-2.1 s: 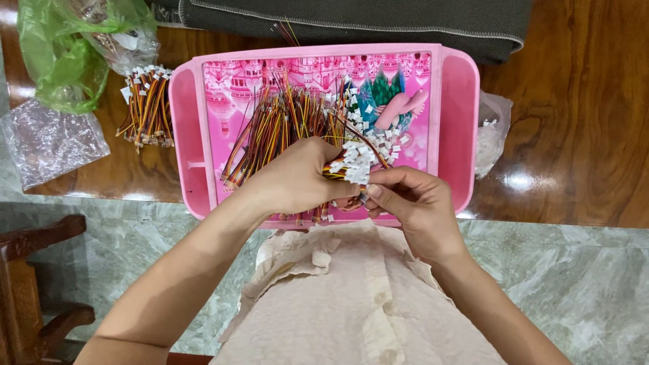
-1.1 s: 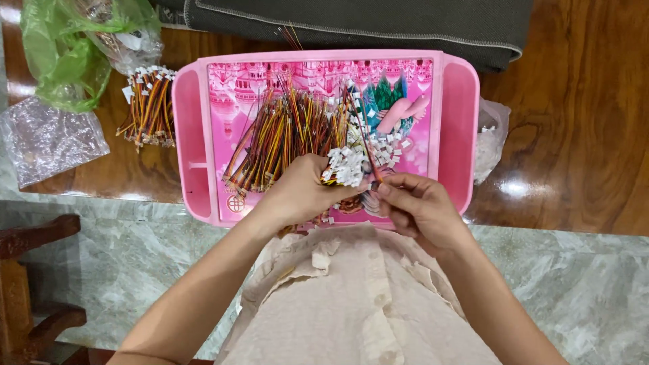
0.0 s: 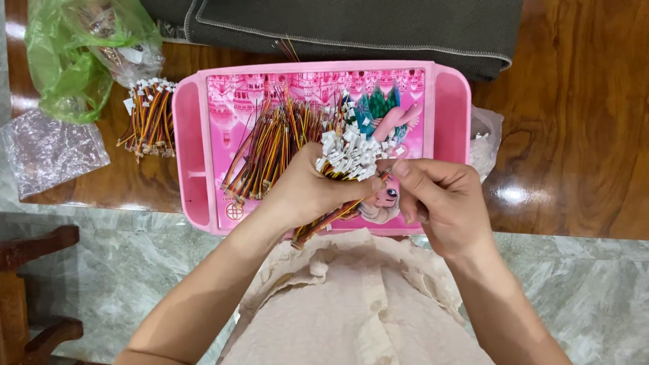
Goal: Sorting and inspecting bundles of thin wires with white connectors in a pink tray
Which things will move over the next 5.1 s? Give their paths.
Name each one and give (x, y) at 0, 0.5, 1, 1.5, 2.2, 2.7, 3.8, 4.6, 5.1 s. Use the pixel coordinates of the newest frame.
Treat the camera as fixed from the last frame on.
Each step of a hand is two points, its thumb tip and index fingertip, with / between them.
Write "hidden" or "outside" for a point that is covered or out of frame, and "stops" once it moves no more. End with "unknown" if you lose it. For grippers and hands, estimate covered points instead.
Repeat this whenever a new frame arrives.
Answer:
bundle of wires with white connectors: (340, 177) (340, 176) (340, 178) (305, 156) (310, 165) (329, 173) (334, 169) (335, 168) (340, 165)
single orange wire lead: (340, 210) (335, 213) (340, 216) (308, 201) (308, 205) (325, 209) (318, 208) (316, 206) (315, 200)
small white connector: hidden hidden hidden hidden (372, 165) (378, 178) (378, 189) (372, 190) (370, 190)
left hand: (383, 189)/(378, 181) (382, 192)/(379, 178) (387, 183)/(382, 182) (347, 155)/(343, 148) (345, 173)/(343, 165) (374, 186)/(371, 179) (369, 196)/(362, 185) (359, 201)/(356, 193) (357, 196)/(352, 189)
right hand: (400, 165)/(389, 171) (395, 166)/(391, 176) (392, 165)/(382, 168) (371, 178)/(373, 144) (377, 163)/(381, 155) (378, 178)/(371, 160) (387, 190)/(375, 180) (380, 192)/(373, 180) (379, 193)/(375, 182)

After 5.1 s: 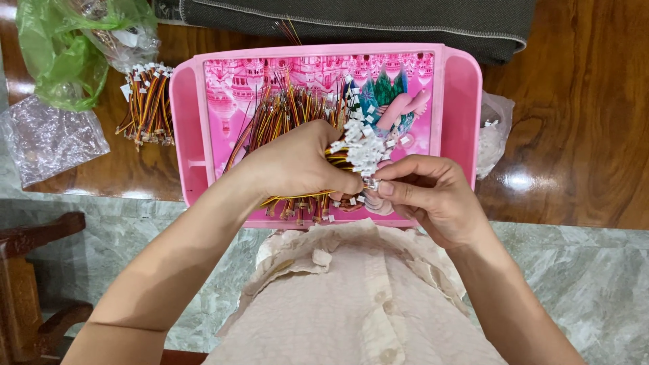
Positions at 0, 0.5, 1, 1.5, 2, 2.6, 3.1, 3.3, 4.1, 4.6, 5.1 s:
bundle of wires with white connectors: (340, 158) (340, 158) (342, 165) (323, 151) (328, 163) (334, 165) (325, 167) (326, 164) (330, 171) (228, 173) (292, 200)
single orange wire lead: (314, 195) (316, 194) (318, 198) (318, 193) (321, 197) (317, 199) (313, 200) (314, 201) (324, 203) hidden hidden
left hand: (358, 190)/(353, 183) (352, 188)/(350, 177) (354, 191)/(350, 179) (352, 172)/(350, 160) (348, 185)/(349, 172) (358, 188)/(348, 187) (359, 186)/(353, 188) (358, 182)/(344, 186) (347, 187)/(344, 181) (262, 161)/(253, 145) (333, 207)/(321, 205)
right hand: (381, 187)/(377, 176) (374, 188)/(374, 174) (369, 189)/(370, 175) (373, 182)/(371, 171) (372, 188)/(369, 175) (366, 187)/(367, 173) (370, 187)/(367, 174) (369, 188)/(368, 178) (365, 186)/(364, 176) (334, 207)/(345, 202) (334, 216)/(337, 222)

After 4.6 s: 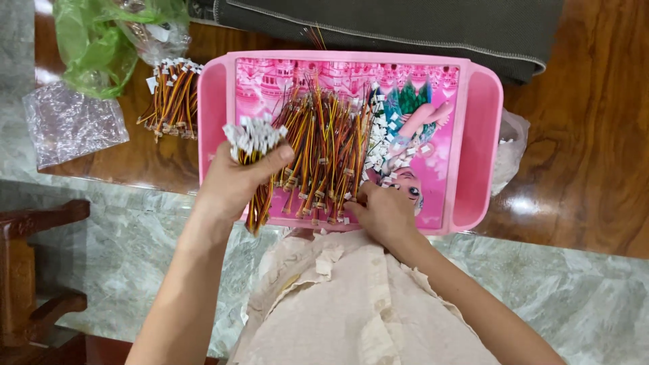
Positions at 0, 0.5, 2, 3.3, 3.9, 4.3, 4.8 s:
bundle of wires with white connectors: (255, 162) (316, 192) (335, 171) (349, 175) (357, 171) (353, 172) (287, 146)
single orange wire lead: (361, 167) (356, 168) (329, 212) (332, 211) (333, 211) (314, 201) (289, 189)
small white connector: hidden hidden (407, 194) (389, 197) (390, 186) (381, 185) (328, 135)
left hand: (291, 152)/(279, 137) (356, 201)/(343, 200) (382, 180)/(378, 178) (387, 204)/(373, 197) (384, 192)/(376, 194) (375, 188)/(362, 189) (321, 147)/(323, 141)
right hand: (349, 207)/(360, 202) (354, 212)/(356, 218) (400, 178)/(392, 153) (400, 198)/(392, 185) (395, 187)/(392, 176) (383, 188)/(381, 180) (367, 183)/(365, 176)

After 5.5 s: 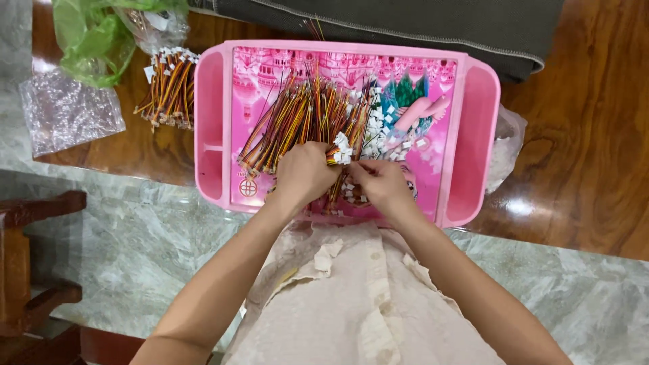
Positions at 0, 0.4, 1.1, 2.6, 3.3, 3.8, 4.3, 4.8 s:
bundle of wires with white connectors: (332, 157) (322, 156) (300, 124) (326, 172) (319, 182) (321, 183) (324, 177) (326, 173)
single orange wire lead: (359, 132) (362, 125) (343, 172) (313, 211) (313, 220) (310, 222) (308, 218) (306, 212)
small white connector: hidden hidden hidden (391, 179) (366, 195) (366, 200) (367, 195) (365, 194)
left hand: (335, 167)/(332, 160) (352, 162)/(342, 163) (352, 122)/(339, 116) (371, 183)/(365, 180) (369, 203)/(351, 177) (363, 209)/(358, 197) (360, 209)/(349, 201) (363, 203)/(335, 167)
right hand: (351, 166)/(348, 168) (351, 173)/(350, 176) (346, 231)/(337, 229) (392, 181)/(381, 159) (366, 200)/(361, 179) (375, 200)/(370, 181) (374, 197)/(375, 170) (369, 193)/(370, 164)

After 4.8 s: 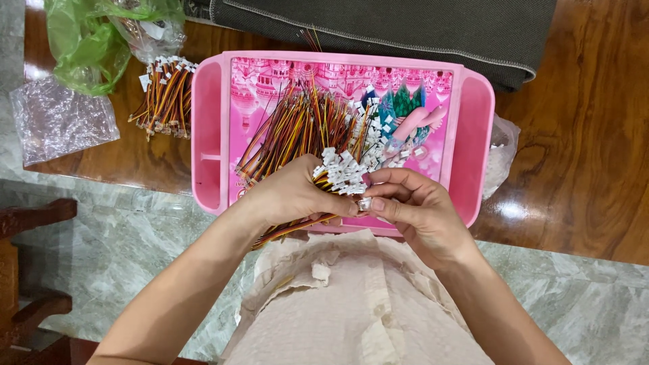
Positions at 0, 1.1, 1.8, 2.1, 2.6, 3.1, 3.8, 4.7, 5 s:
bundle of wires with white connectors: (327, 182) (336, 184) (333, 182) (323, 183) (331, 194) (340, 192) (207, 171) (186, 113) (138, 89)
left hand: (364, 213)/(334, 176) (351, 210)/(337, 204) (352, 202)/(337, 201) (363, 201)/(337, 174) (352, 214)/(336, 217) (362, 205)/(340, 213) (237, 155)/(229, 177) (198, 105)/(172, 99) (262, 108)/(255, 92)
right hand: (370, 203)/(370, 174) (367, 207)/(362, 197) (368, 207)/(365, 197) (367, 210)/(363, 201) (369, 203)/(364, 193) (364, 202)/(361, 194) (438, 200)/(429, 192) (441, 197)/(436, 192) (386, 172)/(385, 160)

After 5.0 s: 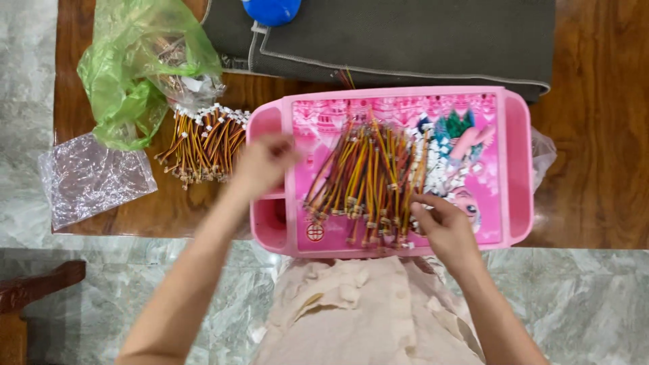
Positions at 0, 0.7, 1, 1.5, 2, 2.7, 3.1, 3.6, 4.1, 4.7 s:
pile of loose orange and brown wires: (367, 177) (349, 182) (351, 177) (360, 182) stops
single orange wire lead: hidden hidden hidden (366, 193) (357, 192) (349, 192) (337, 193) (335, 192) (352, 170) (333, 210)
handful of loose white connectors: (438, 167) (438, 167) (438, 167) (438, 167) (438, 167) (406, 179) (416, 187) (433, 190) (422, 202) (404, 221)
left hand: (304, 155)/(297, 142) (359, 198)/(340, 177) (343, 193)/(331, 174) (336, 197)/(325, 180) (334, 208)/(332, 220) (326, 207)/(327, 212) (319, 208)/(323, 211) (327, 208)/(330, 208) (361, 201)/(358, 196) (347, 165)/(353, 161)
right hand: (417, 209)/(414, 198) (357, 191)/(355, 192) (351, 188)/(352, 179) (392, 210)/(420, 172) (384, 197)/(402, 160) (383, 185)/(395, 171) (390, 183)/(398, 183) (436, 151)/(424, 174) (365, 207)/(358, 216) (367, 218)/(360, 216)

